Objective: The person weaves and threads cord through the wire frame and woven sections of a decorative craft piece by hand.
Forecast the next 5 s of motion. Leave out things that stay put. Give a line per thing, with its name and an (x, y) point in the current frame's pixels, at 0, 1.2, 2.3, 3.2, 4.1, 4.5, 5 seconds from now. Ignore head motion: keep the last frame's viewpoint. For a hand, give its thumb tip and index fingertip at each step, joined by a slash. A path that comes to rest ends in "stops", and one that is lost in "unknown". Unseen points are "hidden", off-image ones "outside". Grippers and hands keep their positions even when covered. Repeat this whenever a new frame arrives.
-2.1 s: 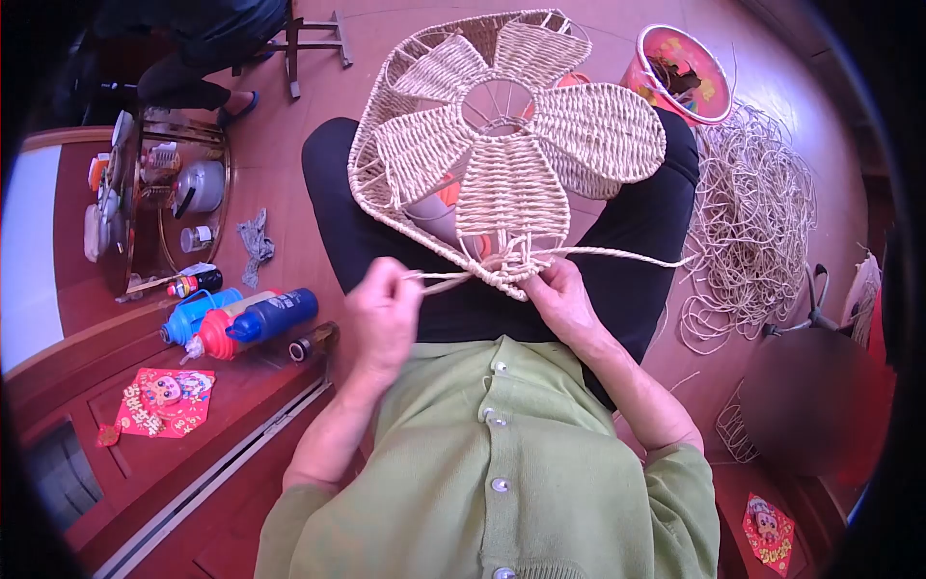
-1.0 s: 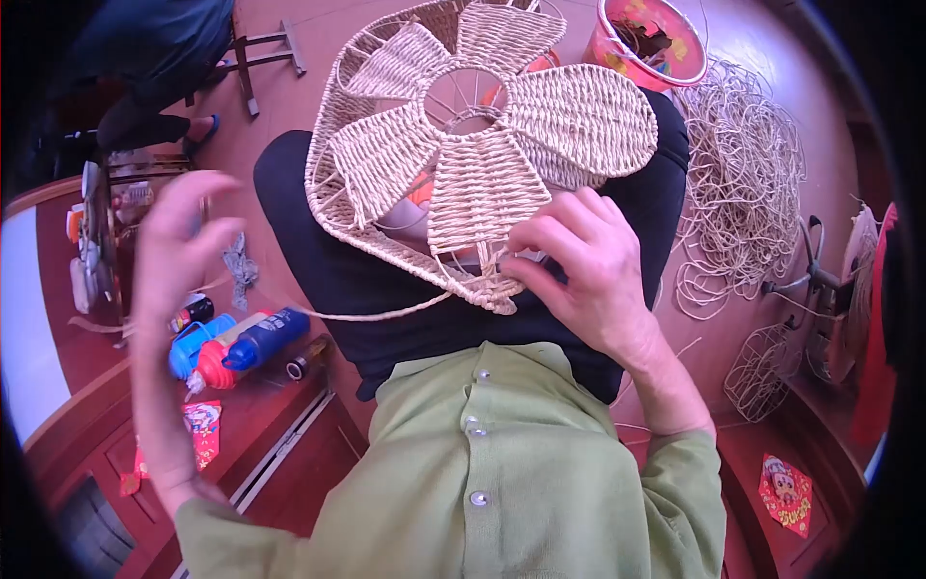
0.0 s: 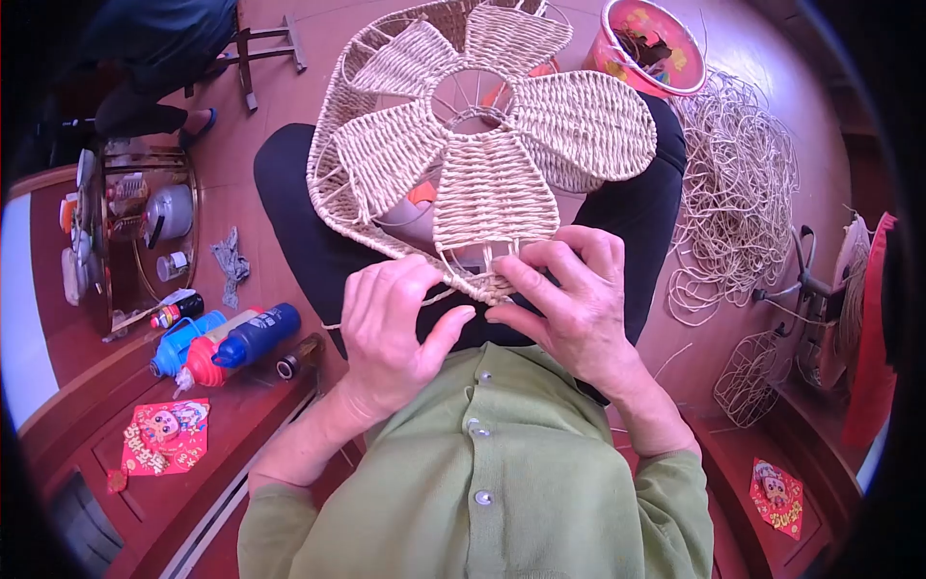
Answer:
woven flower-shaped wire-frame basket: (475, 148) (465, 137) (474, 140) (490, 123) (478, 132) stops
beige twisted weaving cord: (431, 300) (345, 285) (400, 247) (383, 275) (646, 287) (637, 239) (646, 208)
left hand: (453, 303)/(433, 271) (455, 297)/(451, 275) (458, 282)/(458, 269) (514, 246)/(520, 232) (516, 295)/(507, 255) (517, 272)/(514, 259) (518, 268)/(512, 262)
right hand: (505, 319)/(510, 266) (444, 176)/(469, 222) (491, 260)/(471, 253) (541, 247)/(508, 246) (829, 285)/(823, 263) (581, 281)/(586, 264) (581, 275)/(596, 261)

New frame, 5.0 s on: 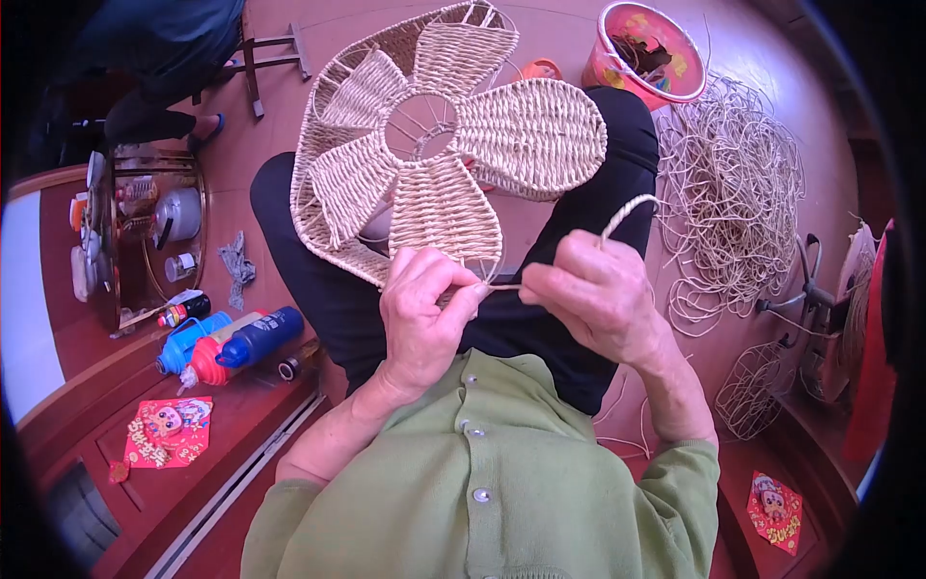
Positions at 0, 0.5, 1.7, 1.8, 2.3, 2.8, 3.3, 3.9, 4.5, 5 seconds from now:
beige twisted weaving cord: (608, 232) (595, 198) (602, 265) (671, 257) (551, 309) (862, 182) (543, 322) (548, 274) (545, 270) (538, 260)
left hand: (477, 291)/(468, 286) (476, 295)/(474, 282) (478, 300)/(475, 277) (490, 306)/(487, 280) (481, 273)/(478, 252) (468, 263)/(464, 257) (452, 293)/(471, 278) (428, 286)/(430, 273) (431, 282)/(439, 263) (433, 280)/(431, 270)
right hand: (530, 302)/(543, 290) (490, 262)/(485, 245) (720, 289)/(711, 272) (816, 305)/(815, 285) (610, 327)/(616, 280) (788, 362)/(788, 344) (476, 277)/(461, 253) (447, 282)/(438, 261) (443, 272)/(433, 248) (452, 289)/(434, 271)

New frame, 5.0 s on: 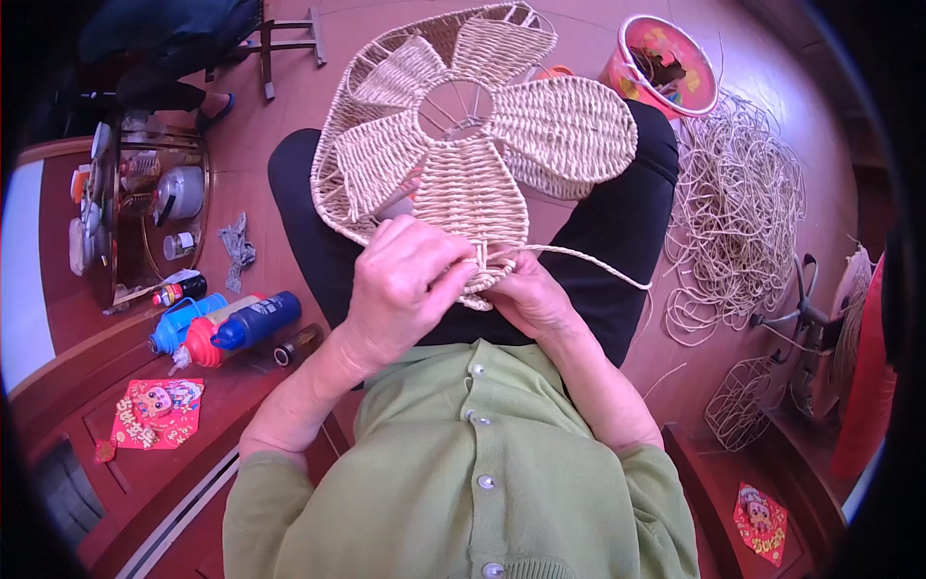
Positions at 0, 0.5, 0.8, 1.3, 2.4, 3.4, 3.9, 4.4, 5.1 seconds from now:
beige twisted weaving cord: (564, 252) (555, 275) (546, 277) (548, 271) (362, 283) (538, 330) (448, 350) (381, 277) (477, 247)
left hand: (462, 263)/(463, 252) (426, 259)/(426, 252) (416, 253)/(409, 232) (396, 244)/(418, 197) (344, 297)/(341, 290) (440, 271)/(441, 261) (435, 285)/(449, 279) (372, 243)/(387, 234) (467, 265)/(484, 251)
right hand: (476, 275)/(458, 256) (460, 265)/(448, 248) (450, 256)/(443, 235) (425, 253)/(419, 216) (524, 274)/(502, 263) (546, 246)/(559, 226) (468, 262)/(459, 243) (489, 255)/(468, 235) (503, 252)/(470, 236)

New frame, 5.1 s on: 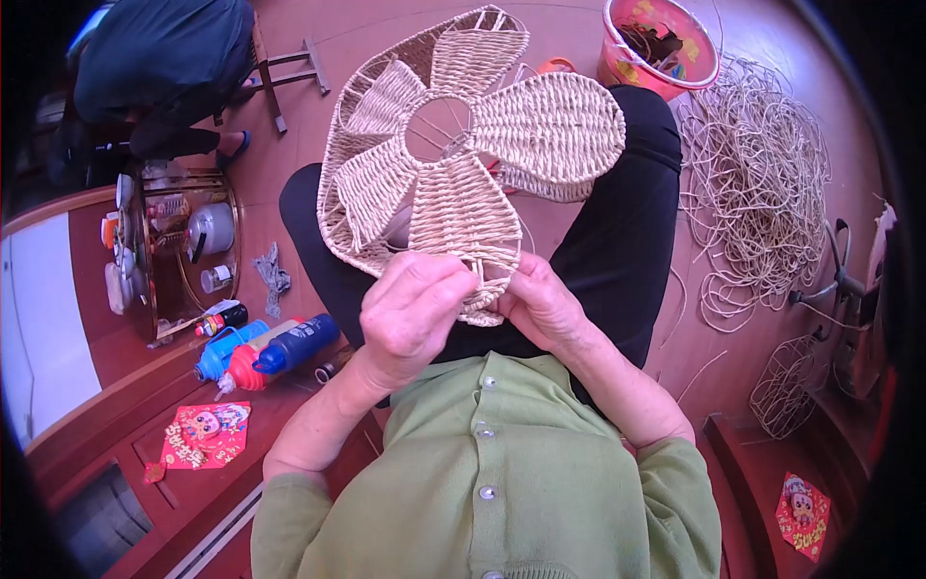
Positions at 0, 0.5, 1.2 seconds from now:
beige twisted weaving cord: (466, 268) (501, 278) (663, 278)
left hand: (461, 285)/(471, 272) (482, 297)/(501, 276) (490, 305)/(486, 269)
right hand: (499, 268)/(465, 254) (515, 269)/(483, 261) (848, 298)/(847, 296)

